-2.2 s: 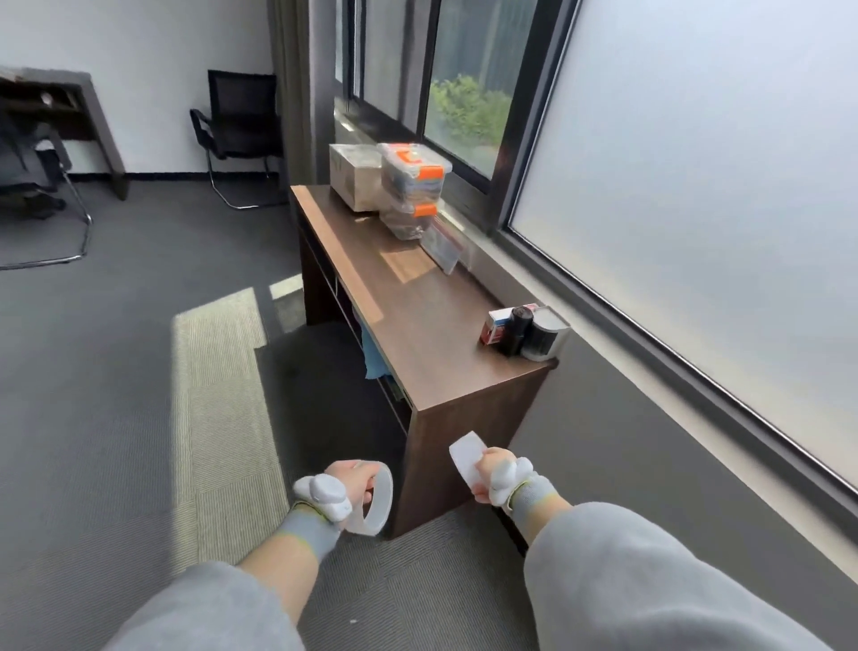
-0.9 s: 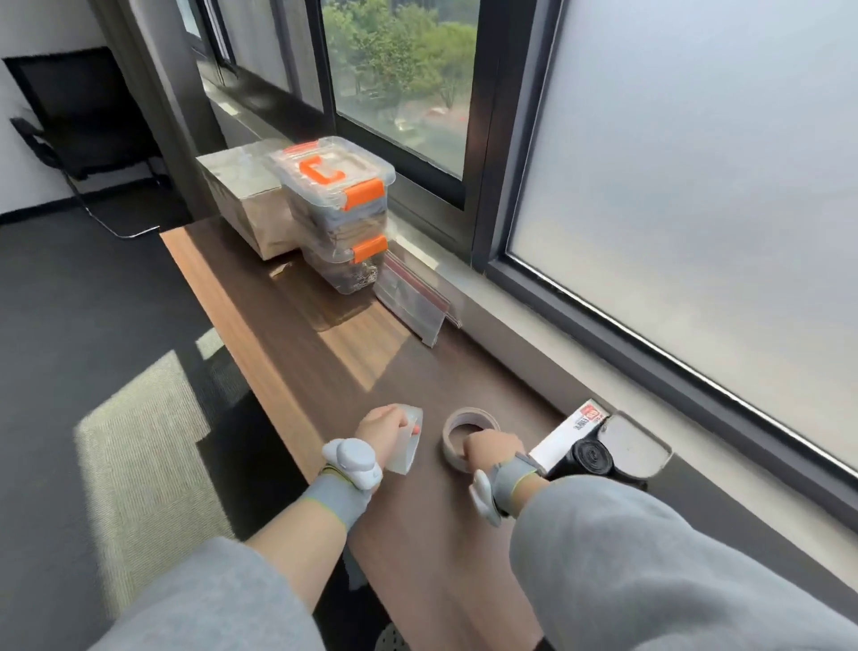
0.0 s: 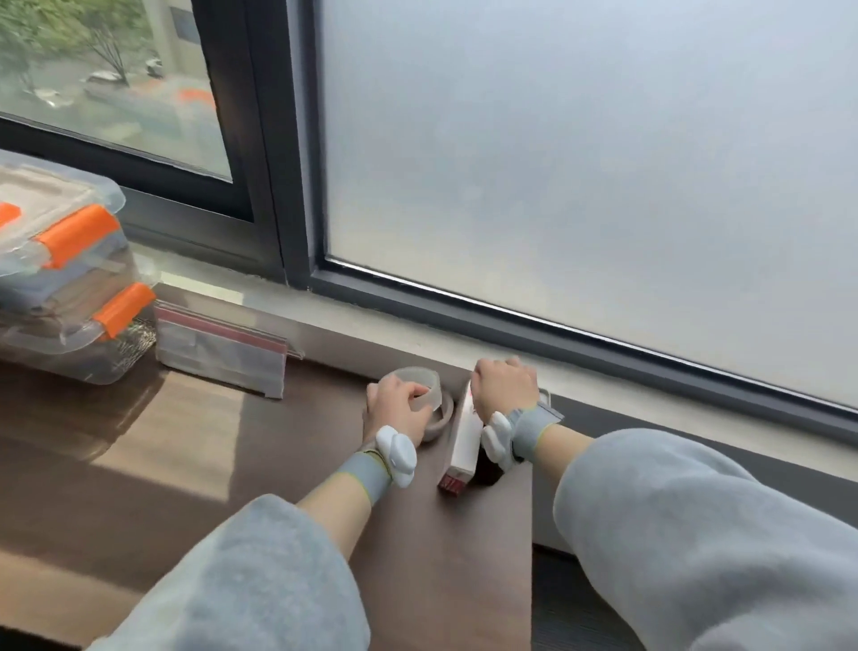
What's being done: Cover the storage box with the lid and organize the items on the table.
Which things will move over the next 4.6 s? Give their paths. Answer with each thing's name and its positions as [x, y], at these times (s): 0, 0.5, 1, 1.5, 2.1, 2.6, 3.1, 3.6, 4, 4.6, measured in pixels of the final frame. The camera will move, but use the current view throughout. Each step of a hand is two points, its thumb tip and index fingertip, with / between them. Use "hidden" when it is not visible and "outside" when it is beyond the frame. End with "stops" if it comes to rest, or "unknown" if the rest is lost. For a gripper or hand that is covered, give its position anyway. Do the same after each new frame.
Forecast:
clear tape roll: [414, 391] [427, 394] [423, 395] [427, 398] [427, 399] [428, 402] [428, 402] hidden hidden hidden
left hand: [426, 405]/[426, 393] [436, 415]/[434, 412] [443, 419]/[388, 376] [447, 419]/[410, 384] [454, 417]/[411, 386] [419, 403]/[379, 357] [578, 401]/[547, 373] outside outside outside
right hand: [478, 369]/[480, 376] [516, 385]/[511, 392] [521, 397]/[517, 403] [520, 402]/[517, 408] [524, 404]/[521, 413] [544, 409]/[538, 422] [686, 495]/[671, 503] outside outside outside

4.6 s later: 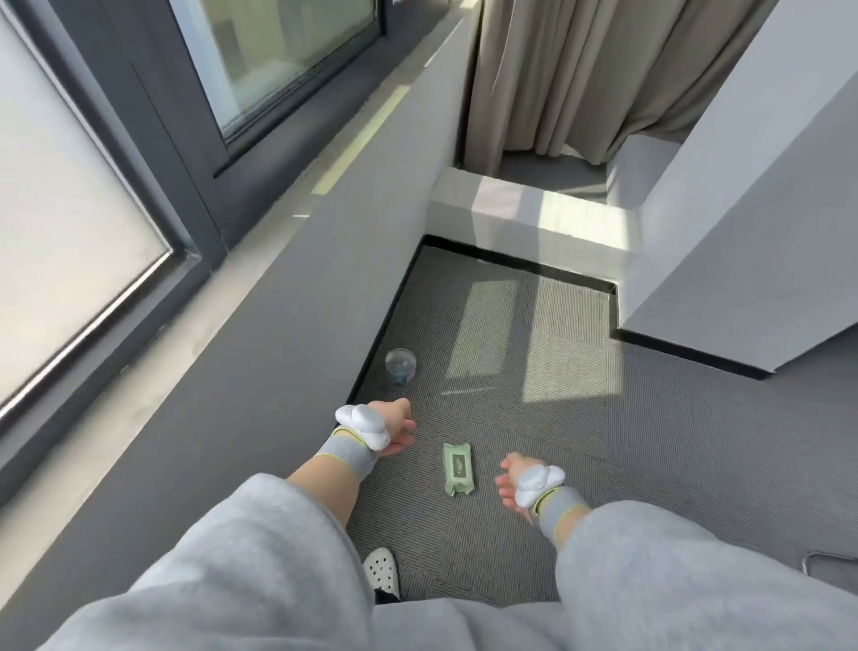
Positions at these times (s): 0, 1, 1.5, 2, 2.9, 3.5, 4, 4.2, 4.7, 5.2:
green wet wipes pack: [459, 468] [459, 468] [459, 468] [448, 447] [425, 409] [439, 403] [442, 401] [442, 400] [433, 380] [450, 321]
round clear plastic container: [399, 365] [399, 365] [399, 365] [399, 365] [402, 364] [408, 368] [407, 378] [407, 380] [396, 377] [410, 328]

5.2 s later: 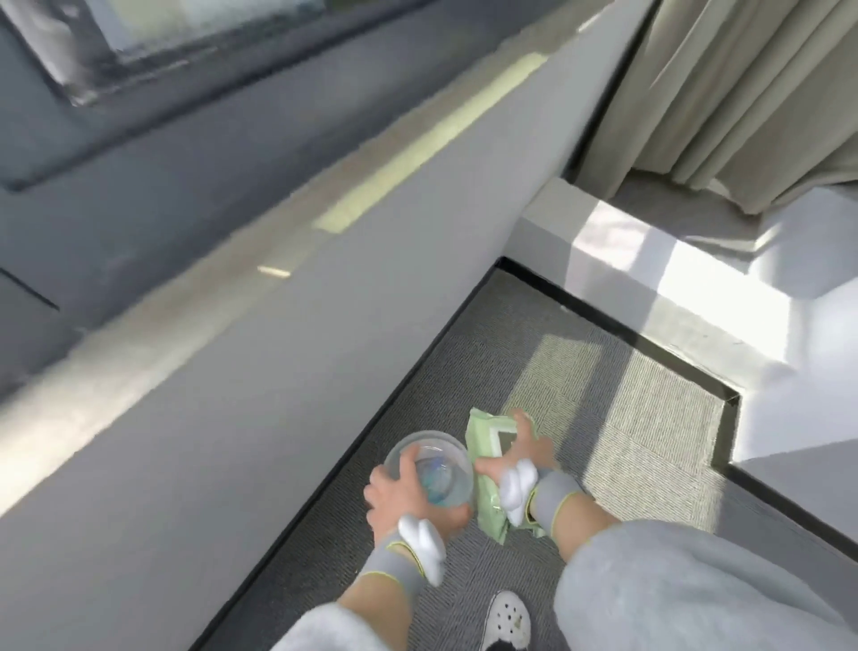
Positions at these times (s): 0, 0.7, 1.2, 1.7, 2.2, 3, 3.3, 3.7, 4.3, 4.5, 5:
green wet wipes pack: [500, 472] outside hidden hidden hidden hidden hidden hidden hidden hidden hidden
round clear plastic container: [432, 474] outside hidden hidden hidden hidden hidden hidden hidden hidden hidden
left hand: [470, 506]/[416, 447] outside unknown
right hand: [470, 463]/[510, 416] outside unknown

